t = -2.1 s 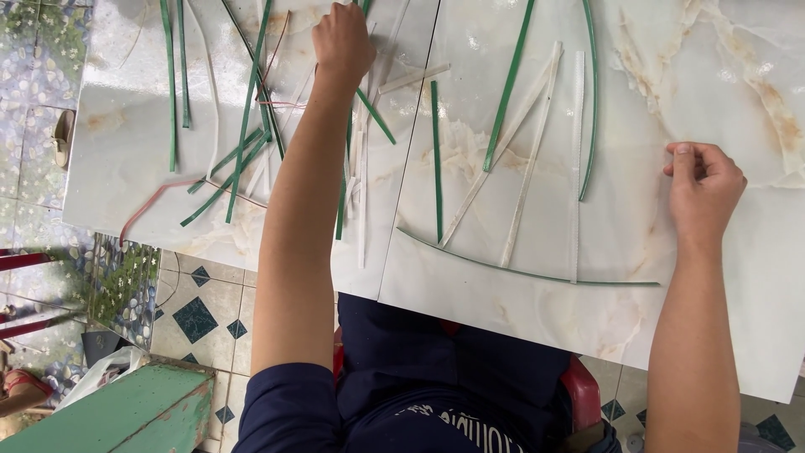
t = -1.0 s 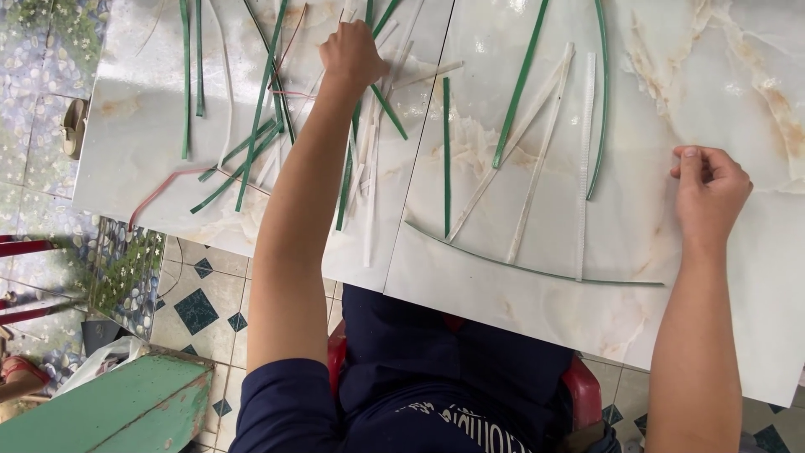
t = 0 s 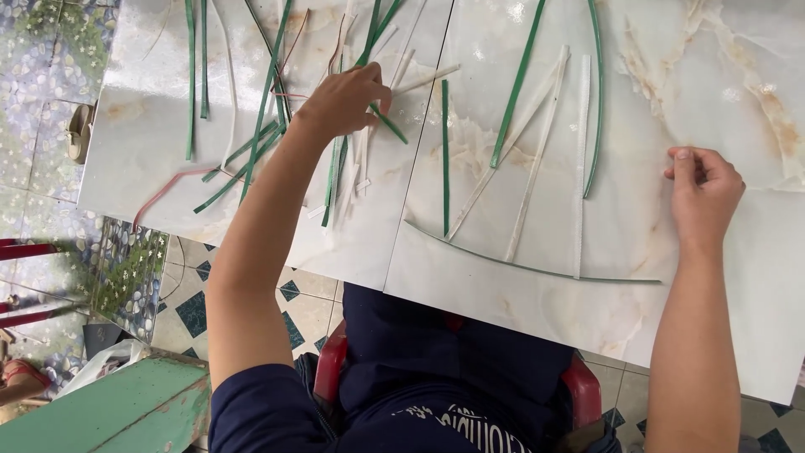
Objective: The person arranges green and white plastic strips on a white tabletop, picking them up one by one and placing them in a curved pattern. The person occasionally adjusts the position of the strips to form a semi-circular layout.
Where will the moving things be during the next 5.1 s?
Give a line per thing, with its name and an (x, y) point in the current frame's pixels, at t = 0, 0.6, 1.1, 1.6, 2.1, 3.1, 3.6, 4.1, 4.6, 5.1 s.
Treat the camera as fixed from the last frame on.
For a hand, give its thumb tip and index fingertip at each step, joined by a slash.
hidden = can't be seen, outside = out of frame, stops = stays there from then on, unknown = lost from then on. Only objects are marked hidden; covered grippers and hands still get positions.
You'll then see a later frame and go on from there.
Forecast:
short green strip: (386, 122) (391, 112) (401, 111) (397, 111) (398, 91) (492, 54) (489, 53) (481, 107) stops
short white strip: (425, 81) (429, 79) (449, 70) stops
left hand: (373, 125)/(382, 115) (399, 90)/(401, 83) (415, 70)/(424, 76) (400, 120)/(389, 110) (390, 85)/(394, 89) (489, 45)/(482, 19) (486, 41)/(480, 17) (479, 96)/(472, 73) (478, 112)/(484, 94) (483, 122)/(477, 106)

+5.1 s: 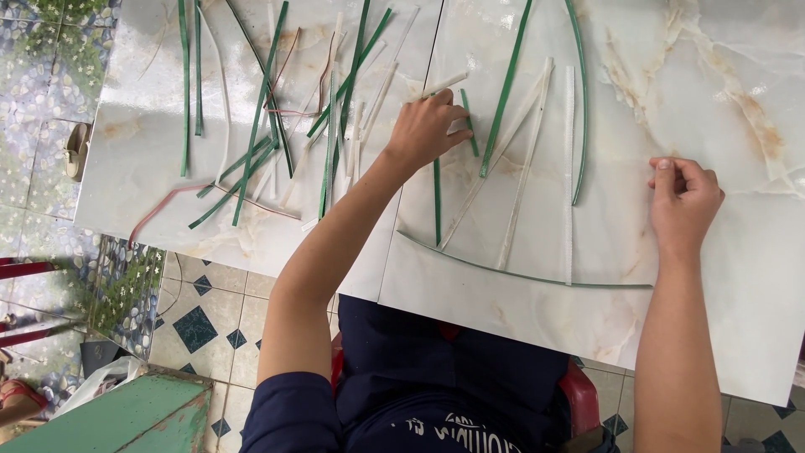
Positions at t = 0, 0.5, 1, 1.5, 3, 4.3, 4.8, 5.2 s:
translucent white strip: hidden hidden hidden hidden (361, 163) (319, 116) (271, 186) (271, 186)
left hand: (470, 132)/(464, 117) (476, 119)/(467, 106) (477, 119)/(468, 104) (384, 119)/(373, 117) (348, 128)/(340, 117) (296, 54)/(311, 53) (251, 112)/(246, 100) (287, 116)/(290, 110)
right hand: (667, 163)/(654, 164) (666, 163)/(653, 163) (666, 163)/(653, 163) (665, 163)/(652, 165) (666, 165)/(653, 167) (487, 212)/(480, 183) (459, 238)/(453, 211) (496, 230)/(489, 210)

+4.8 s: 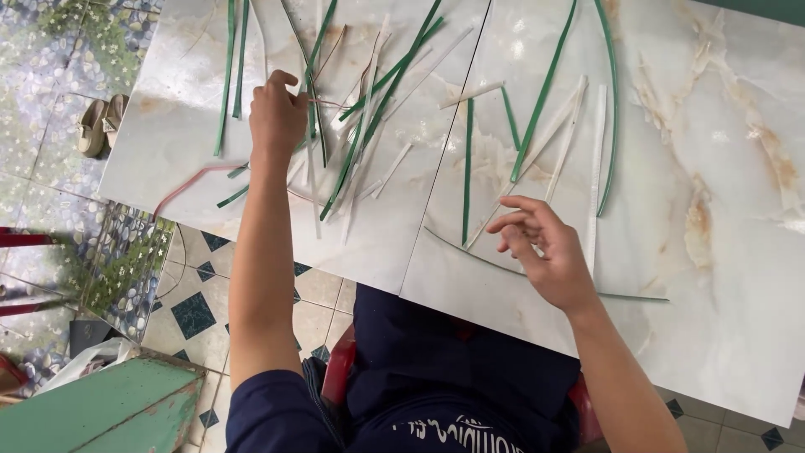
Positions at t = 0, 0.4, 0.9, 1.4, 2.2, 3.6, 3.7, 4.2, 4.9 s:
bent red strip: (327, 103) (334, 102) (326, 58) (339, 69) (571, 241) (718, 203) (710, 199) (682, 191) (679, 189)
left hand: (297, 96)/(293, 85) (327, 105)/(332, 100) (323, 64)/(328, 59) (334, 58)/(338, 56) (561, 293)/(577, 290) (418, 251)/(420, 235) (419, 251)/(422, 237) stops
right hand: (506, 230)/(499, 205) (539, 225)/(531, 207) (543, 237)/(535, 218) (533, 243)/(527, 228) (568, 246)/(554, 250) (731, 212)/(727, 204) (725, 210)/(719, 200) (698, 200)/(690, 189) (694, 197)/(687, 190)

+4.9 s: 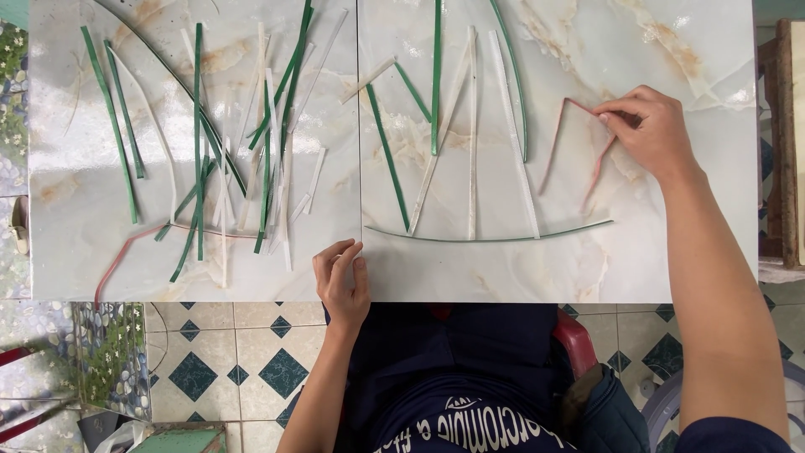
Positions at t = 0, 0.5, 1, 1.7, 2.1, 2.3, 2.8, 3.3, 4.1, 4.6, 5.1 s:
bent red strip: (592, 112) (595, 114) (604, 124) (623, 146) (622, 153) (622, 154) (620, 156) (591, 152) stops
thin white strip: (321, 67) (321, 67) (321, 67) (321, 67) (321, 67) (321, 67) (321, 67) (321, 67) (321, 67) (310, 73) (414, 207)
left hand: (355, 256)/(359, 245) (355, 256)/(359, 247) (354, 257)/(355, 245) (353, 257)/(354, 245) (353, 258)/(356, 247) (353, 257)/(356, 247) (354, 258)/(357, 248) (351, 259)/(354, 248) (275, 151)/(268, 147) (283, 108)/(289, 113) (373, 208)/(383, 210)
right hand: (605, 116)/(596, 111) (606, 121)/(598, 113) (615, 135)/(609, 123) (630, 157)/(626, 145) (628, 162)/(624, 151) (628, 164)/(623, 152) (624, 167)/(621, 154) (712, 128)/(677, 131) (682, 153)/(671, 134) (691, 150)/(672, 138) (433, 214)/(436, 211)

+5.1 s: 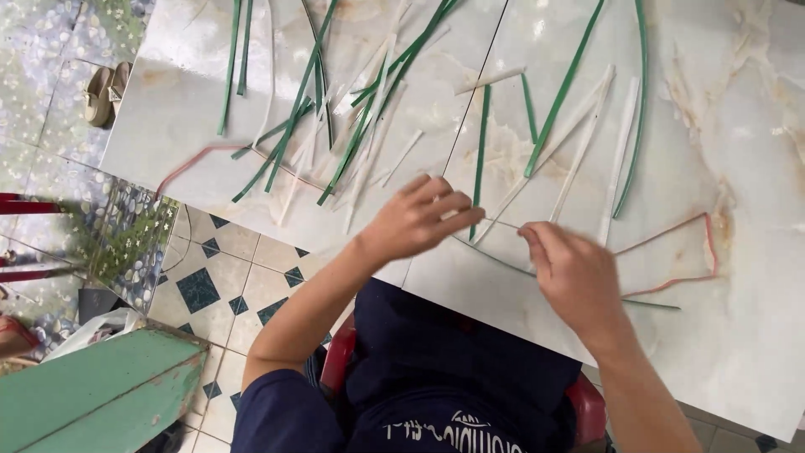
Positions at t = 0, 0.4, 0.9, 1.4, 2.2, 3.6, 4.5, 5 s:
thin white strip: (501, 223) (706, 245) (733, 294) (780, 187) (670, 138) (674, 151) (718, 152) (687, 126)
long white strip: hidden (357, 85) (359, 90) (350, 57) outside outside (561, 165) (404, 189)
left hand: (471, 210)/(477, 215) (389, 78)/(370, 83) (370, 47)/(368, 53) (357, 0)/(363, 11) (366, 13)/(383, 2) (397, 9)/outside (555, 177)/(584, 175) (404, 183)/(421, 164)
right hand: (523, 237)/(524, 236) (691, 271)/(680, 260) (783, 259)/(764, 261) (783, 182)/(778, 186) (668, 138)/(664, 144) (661, 158)/(660, 158) (500, 278)/(492, 233) (683, 170)/(677, 170)

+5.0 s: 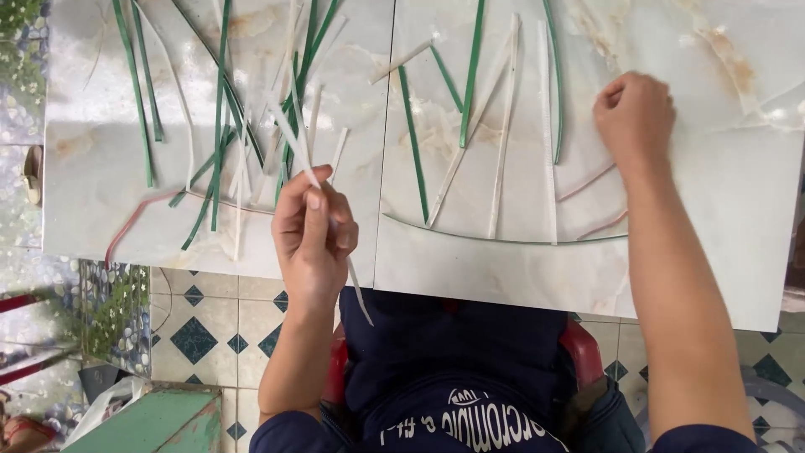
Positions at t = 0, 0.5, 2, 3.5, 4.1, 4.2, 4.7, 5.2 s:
thin white strip: (597, 57) (608, 39) hidden hidden hidden hidden hidden hidden
long white strip: (321, 201) (285, 237) (418, 273) (428, 275) (428, 275) (428, 275) (421, 271) hidden
long translucent white strip: hidden hidden (408, 259) (677, 222) (647, 240) (648, 241) (678, 227) (729, 186)
left hand: (314, 196)/(327, 173) (271, 230)/(281, 208) (426, 273)/(419, 268) (319, 244)/(335, 226) (329, 241)/(341, 225) (325, 241)/(338, 225) (392, 253)/(375, 267) (368, 251)/(354, 267)
right hand: (611, 100)/(605, 102) (634, 50)/(629, 57) (441, 344)/(436, 339) (672, 250)/(679, 240) (620, 256)/(648, 242) (621, 256)/(648, 242) (653, 258)/(678, 247) (720, 246)/(738, 233)

